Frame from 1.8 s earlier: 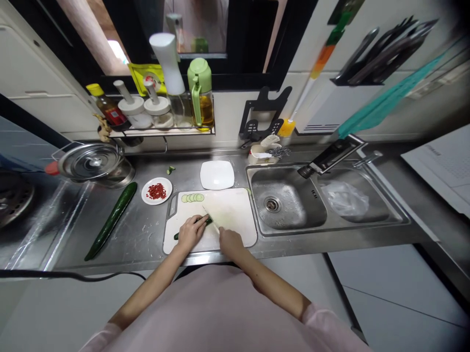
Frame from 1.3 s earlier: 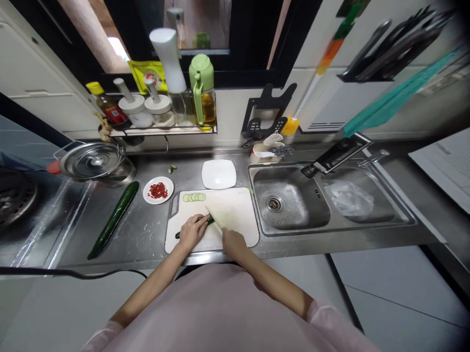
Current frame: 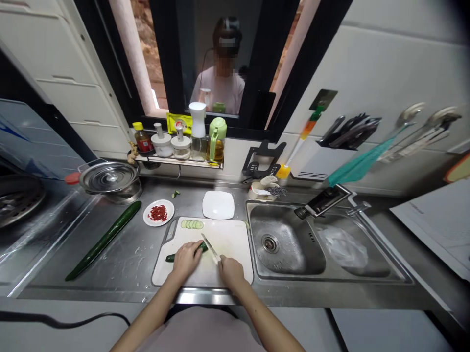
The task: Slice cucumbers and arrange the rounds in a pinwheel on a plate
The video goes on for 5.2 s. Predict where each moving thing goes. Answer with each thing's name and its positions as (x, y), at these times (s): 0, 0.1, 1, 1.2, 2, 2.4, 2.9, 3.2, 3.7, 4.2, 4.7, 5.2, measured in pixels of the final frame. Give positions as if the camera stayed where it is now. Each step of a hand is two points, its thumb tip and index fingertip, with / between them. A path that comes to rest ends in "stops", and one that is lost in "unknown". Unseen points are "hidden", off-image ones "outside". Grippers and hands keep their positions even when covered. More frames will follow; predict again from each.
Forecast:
kitchen knife with black handle: (211, 250) (216, 245) (232, 252) (233, 253) (236, 254) (234, 252) (224, 243) (226, 244) (216, 254) (209, 254) stops
round cucumber slice: hidden hidden (216, 245) (214, 237) (201, 225) stops
left hand: (200, 247)/(203, 240) (201, 247)/(202, 240) (216, 241)/(218, 240) (211, 236)/(213, 235) (199, 223)/(199, 222) (188, 221)/(187, 219) (200, 247)/(201, 244) (201, 251)/(202, 249) stops
right hand: (222, 260)/(220, 261) (227, 257)/(225, 257) (238, 260)/(238, 244) (245, 264)/(244, 248) (250, 266)/(249, 253) (244, 263)/(245, 251) (236, 255)/(235, 252) (231, 256)/(230, 262) (223, 267)/(222, 267) (217, 268)/(217, 267) (216, 269)/(214, 269) (216, 270)/(214, 270)

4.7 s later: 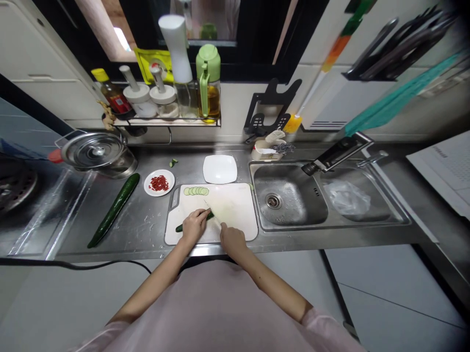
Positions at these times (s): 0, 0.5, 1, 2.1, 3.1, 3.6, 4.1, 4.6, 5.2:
kitchen knife with black handle: (215, 219) (214, 217) (215, 217) (217, 218) (223, 212) (233, 211) (238, 216) stops
round cucumber slice: hidden hidden hidden hidden hidden (222, 203) (224, 204) (210, 193) (209, 192)
left hand: (205, 216)/(210, 211) (205, 216)/(210, 212) (205, 216)/(210, 211) (205, 215)/(210, 211) (202, 212)/(208, 207) (211, 199)/(213, 194) (221, 201)/(222, 202) (208, 190)/(208, 191) (208, 194)/(206, 190)
right hand: (224, 230)/(223, 229) (224, 231)/(222, 230) (225, 232)/(222, 231) (226, 231)/(223, 230) (235, 222)/(233, 218) (244, 222)/(244, 207) (248, 225)/(248, 212) (255, 227)/(256, 215) (252, 225)/(252, 214)

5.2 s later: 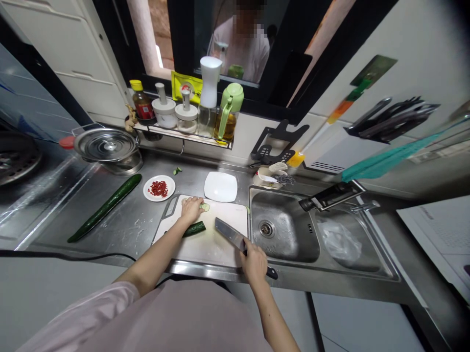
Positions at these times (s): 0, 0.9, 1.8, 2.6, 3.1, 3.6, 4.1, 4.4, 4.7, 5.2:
kitchen knife with black handle: (232, 236) (225, 230) (208, 229) (208, 230) (207, 230) (206, 230) (206, 229) (212, 227) (221, 218) (227, 227)
left hand: (204, 209)/(203, 205) (200, 226)/(202, 225) (200, 227)/(203, 225) (201, 227)/(203, 226) (200, 227)/(203, 225) (201, 227)/(203, 226) (201, 226)/(203, 226) (199, 223)/(202, 221) (197, 208)/(198, 201) (216, 213)/(217, 212)
right hand: (243, 250)/(245, 239) (229, 242)/(230, 245) (215, 243)/(215, 242) (215, 244)/(214, 244) (214, 244)/(213, 244) (215, 244)/(212, 243) (215, 243)/(213, 242) (219, 238)/(219, 238) (228, 232)/(230, 222) (233, 239)/(234, 226)

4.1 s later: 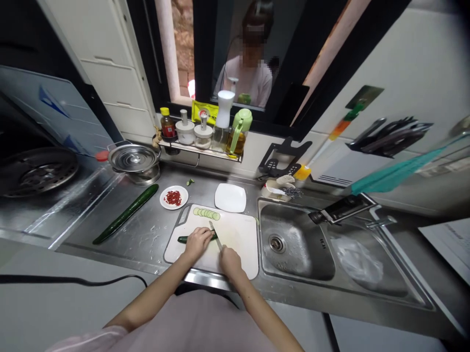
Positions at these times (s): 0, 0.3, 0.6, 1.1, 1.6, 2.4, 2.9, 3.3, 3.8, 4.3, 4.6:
kitchen knife with black handle: (217, 238) (222, 235) (231, 226) (237, 235) (244, 244) (240, 238) (237, 236) (238, 236) (237, 236) (238, 238) (245, 236)
partly sliced cucumber: (198, 239) (196, 238) (195, 235) (195, 235) (195, 235) (196, 234) (178, 223) (174, 219) stops
left hand: (212, 234)/(214, 235) (210, 231)/(213, 229) (209, 215)/(210, 209) (227, 221)/(227, 220) (217, 213)/(218, 214) (202, 237)/(205, 226) (186, 223)/(184, 214) (182, 218)/(180, 209) (181, 218)/(178, 208) (198, 216)/(196, 208) (216, 217)/(217, 211)
right hand: (225, 252)/(222, 251) (229, 246)/(229, 247) (238, 240)/(240, 230) (243, 247)/(244, 235) (252, 259)/(253, 252) (246, 251)/(247, 248) (243, 249)/(244, 247) (242, 249)/(244, 248) (242, 251)/(244, 248) (244, 250)/(244, 247) (248, 250)/(247, 252)

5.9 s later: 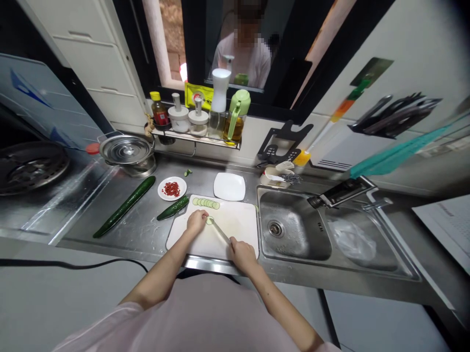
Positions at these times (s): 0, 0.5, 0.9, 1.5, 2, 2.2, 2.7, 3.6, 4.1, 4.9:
kitchen knife with black handle: (222, 234) (221, 233) (221, 232) (220, 230) (217, 229) (218, 229) (219, 231) (229, 240) (229, 240) (236, 240)
round cucumber slice: (209, 221) (209, 220) (209, 220) (209, 221) (209, 220) (209, 220) (210, 221) (199, 213) (194, 210) (192, 210)
left hand: (203, 217)/(208, 216) (204, 216)/(208, 216) (204, 216)/(208, 216) (204, 216)/(208, 216) (204, 216)/(208, 215) (203, 216)/(207, 216) (204, 216)/(208, 216) (195, 211)/(197, 210) (190, 208)/(192, 208) (215, 205)/(217, 203)
right hand: (232, 245)/(231, 245) (232, 245)/(231, 244) (233, 247)/(230, 244) (233, 243)/(228, 240) (232, 243)/(227, 239) (231, 242)/(226, 239) (234, 245)/(228, 241) (240, 252)/(238, 253) (240, 253)/(238, 253) (246, 253)/(244, 255)

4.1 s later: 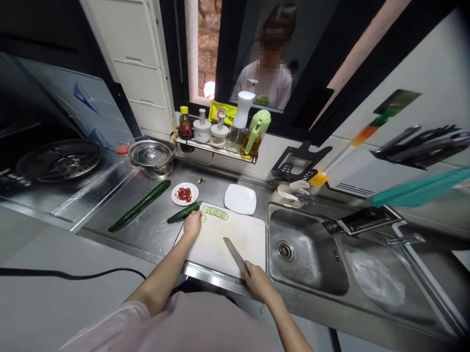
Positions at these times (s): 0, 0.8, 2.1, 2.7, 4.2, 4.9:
kitchen knife with black handle: (235, 254) (242, 255) (230, 246) (228, 242) (232, 250) (238, 248)
round cucumber slice: (225, 216) (226, 216) (220, 228) (220, 227) (222, 228) (203, 221)
left hand: (199, 216)/(202, 216) (224, 216)/(226, 214) (216, 225)/(218, 223) (216, 225)/(219, 224) (217, 225)/(219, 225) (199, 220)/(201, 219)
right hand: (245, 270)/(243, 271) (251, 272)/(250, 274) (240, 263)/(237, 261) (238, 263)/(233, 257) (241, 268)/(238, 266) (245, 265)/(244, 265)

